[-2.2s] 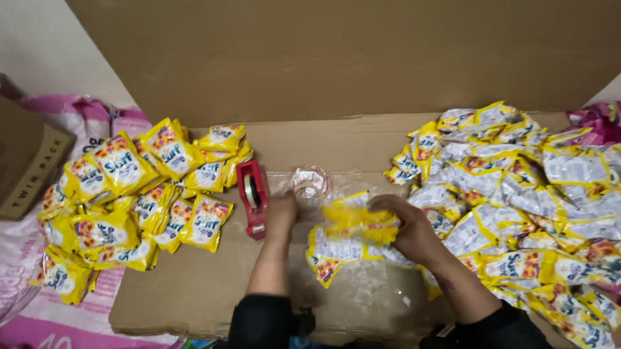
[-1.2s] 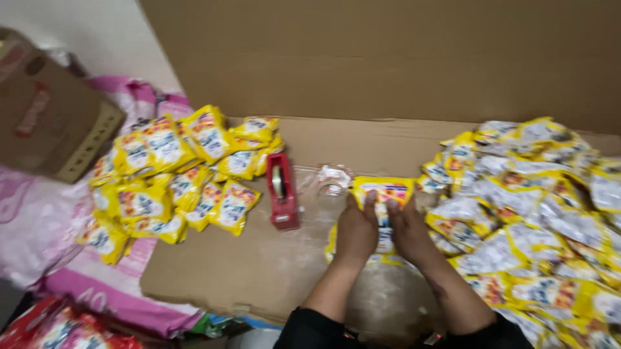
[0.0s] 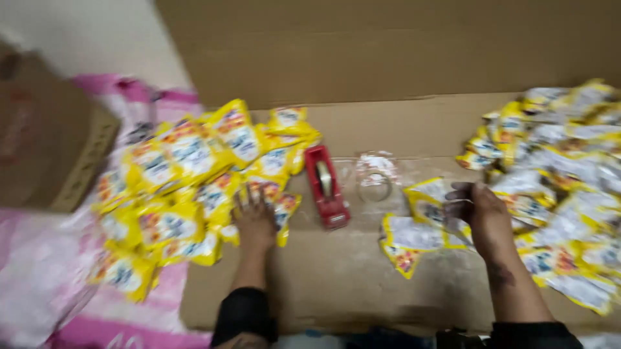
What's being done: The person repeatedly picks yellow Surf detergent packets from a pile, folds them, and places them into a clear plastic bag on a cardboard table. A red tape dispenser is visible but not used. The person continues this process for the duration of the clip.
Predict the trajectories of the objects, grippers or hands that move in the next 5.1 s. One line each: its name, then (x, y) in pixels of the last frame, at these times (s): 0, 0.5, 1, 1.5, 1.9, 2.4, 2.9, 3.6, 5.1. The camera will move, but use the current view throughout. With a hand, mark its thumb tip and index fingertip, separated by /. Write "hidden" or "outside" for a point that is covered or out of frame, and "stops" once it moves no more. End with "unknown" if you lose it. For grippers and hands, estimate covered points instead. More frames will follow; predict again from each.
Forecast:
folded bundle of yellow Surf packets: (260, 199) (272, 205) stops
strip of yellow Surf packets: hidden (493, 233) (551, 241) (532, 219) (482, 205) (464, 211) (460, 215) (480, 180) (609, 159)
left hand: (273, 208)/(260, 185) (325, 192)/(315, 176) (507, 257)/(504, 237) (495, 208)/(496, 209) (467, 204)/(472, 205) (454, 196)/(456, 186) (460, 201)/(492, 195) (482, 172)/(485, 167) outside
right hand: (480, 184)/(457, 190) (516, 188)/(502, 187) (600, 203)/(588, 202) (557, 221)/(555, 251) (521, 192)/(507, 187) (477, 201)/(470, 216) (474, 192)/(457, 191) (548, 156)/(544, 140) outside

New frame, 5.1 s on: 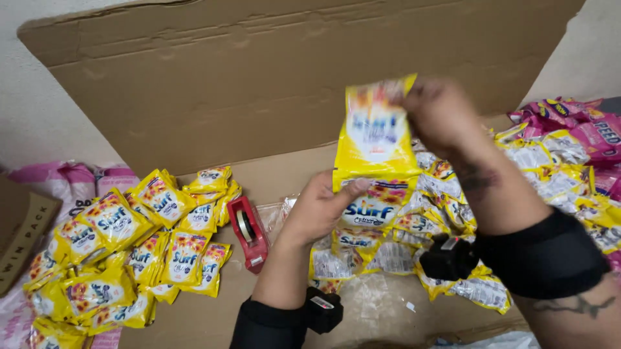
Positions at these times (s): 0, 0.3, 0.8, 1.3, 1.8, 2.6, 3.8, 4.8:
strip of yellow Surf packets: (374, 179) (358, 215) (365, 212) (362, 185) (375, 224) (351, 213) (375, 218) (343, 225)
left hand: (364, 184)/(377, 177) (353, 194)/(362, 195) (338, 178)/(333, 175) (358, 211)/(354, 197) (355, 235)/(360, 191) (336, 201)/(343, 198) (370, 240)/(378, 210) (329, 211)/(334, 209)
right hand: (391, 98)/(390, 103) (385, 177)/(371, 165) (382, 183)/(366, 195) (373, 183)/(365, 178) (372, 195)/(370, 186) (373, 199)/(373, 203) (389, 197)/(380, 213) (367, 212)/(369, 209)

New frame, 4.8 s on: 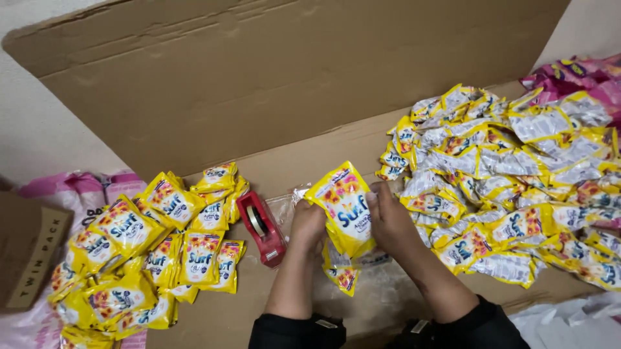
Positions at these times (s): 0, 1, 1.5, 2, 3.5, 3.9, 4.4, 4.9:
strip of yellow Surf packets: (345, 209) (375, 193) (367, 201) (365, 180) (361, 198) (352, 204) (364, 232) (344, 226)
left hand: (330, 196)/(335, 194) (333, 184)/(359, 180) (317, 183)/(336, 177) (339, 219)/(313, 194) (352, 238)/(339, 194) (353, 216)/(324, 193) (323, 211)/(348, 216) (324, 216)/(332, 211)
right hand: (368, 194)/(371, 191) (389, 174)/(376, 183) (384, 179)/(370, 185) (371, 160)/(353, 166) (373, 183)/(365, 195) (361, 189)/(353, 200) (358, 211)/(362, 222) (356, 200)/(345, 215)

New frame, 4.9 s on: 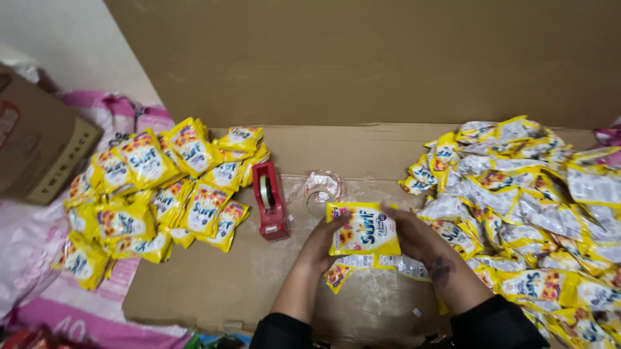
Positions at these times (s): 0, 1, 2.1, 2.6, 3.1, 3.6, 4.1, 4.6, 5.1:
strip of yellow Surf packets: (363, 230) (284, 251) (263, 234) (273, 237) (278, 250) (278, 245) (276, 236) (279, 242) (278, 246)
left hand: (347, 213)/(355, 210) (260, 219)/(263, 217) (262, 242)/(257, 246) (245, 228)/(259, 229) (268, 253)/(271, 239) (259, 265)/(262, 240) (270, 248)/(254, 249) (265, 256)/(262, 236) (259, 232)/(276, 234)
right hand: (384, 207)/(366, 217) (292, 241)/(288, 241) (269, 228)/(263, 227) (280, 231)/(275, 230) (289, 247)/(283, 239) (289, 258)/(284, 233) (291, 242)/(291, 215) (290, 251)/(281, 225) (291, 259)/(286, 236)

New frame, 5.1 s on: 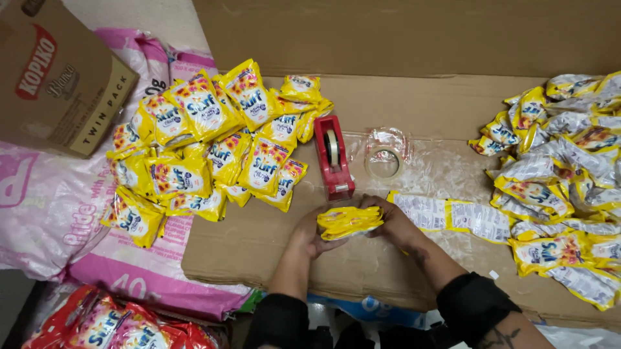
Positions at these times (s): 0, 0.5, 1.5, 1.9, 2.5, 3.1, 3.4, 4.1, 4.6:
strip of yellow Surf packets: (349, 222) (356, 220) (356, 214) (356, 218) (353, 217) (361, 223) (363, 222) (364, 226) (388, 235)
left hand: (325, 205)/(343, 209) (335, 231)/(333, 223) (324, 222)/(330, 203) (341, 205)/(351, 206) (342, 218)/(324, 192) (343, 200)/(344, 198) (347, 201)/(344, 199) (344, 199)/(335, 205) (364, 220)/(366, 218)
right hand: (367, 237)/(361, 212) (368, 193)/(352, 204) (370, 232)/(362, 204) (376, 232)/(364, 205) (360, 216)/(354, 207) (363, 230)/(351, 209) (363, 230)/(355, 211) (360, 227)/(355, 214) (389, 247)/(380, 218)

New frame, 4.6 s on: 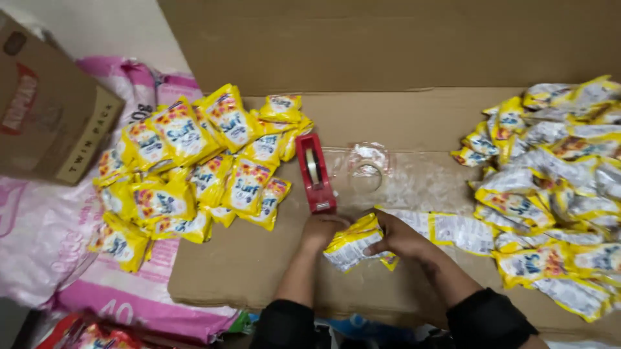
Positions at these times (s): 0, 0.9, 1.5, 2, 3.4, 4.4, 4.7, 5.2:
strip of yellow Surf packets: (357, 242) (377, 201) (309, 215) (222, 237) (218, 227) stops
red tape dispenser: (315, 174) (315, 174) (315, 174) (298, 164) (388, 164) stops
strip of yellow Surf packets: hidden hidden hidden hidden hidden (498, 191) (507, 156) (479, 105)
left hand: (344, 227)/(347, 225) (370, 186)/(373, 180) (315, 218)/(297, 210) (228, 234)/(217, 242) (385, 229)/(388, 226) (471, 178)/(472, 163) (497, 148)/(510, 131) (491, 94)/(504, 66)
right hand: (366, 253)/(356, 225) (406, 173)/(389, 176) (340, 197)/(338, 191) (293, 206)/(326, 182) (440, 185)/(462, 169) (525, 211)/(521, 197) (494, 206)/(519, 172) (492, 173)/(492, 144)

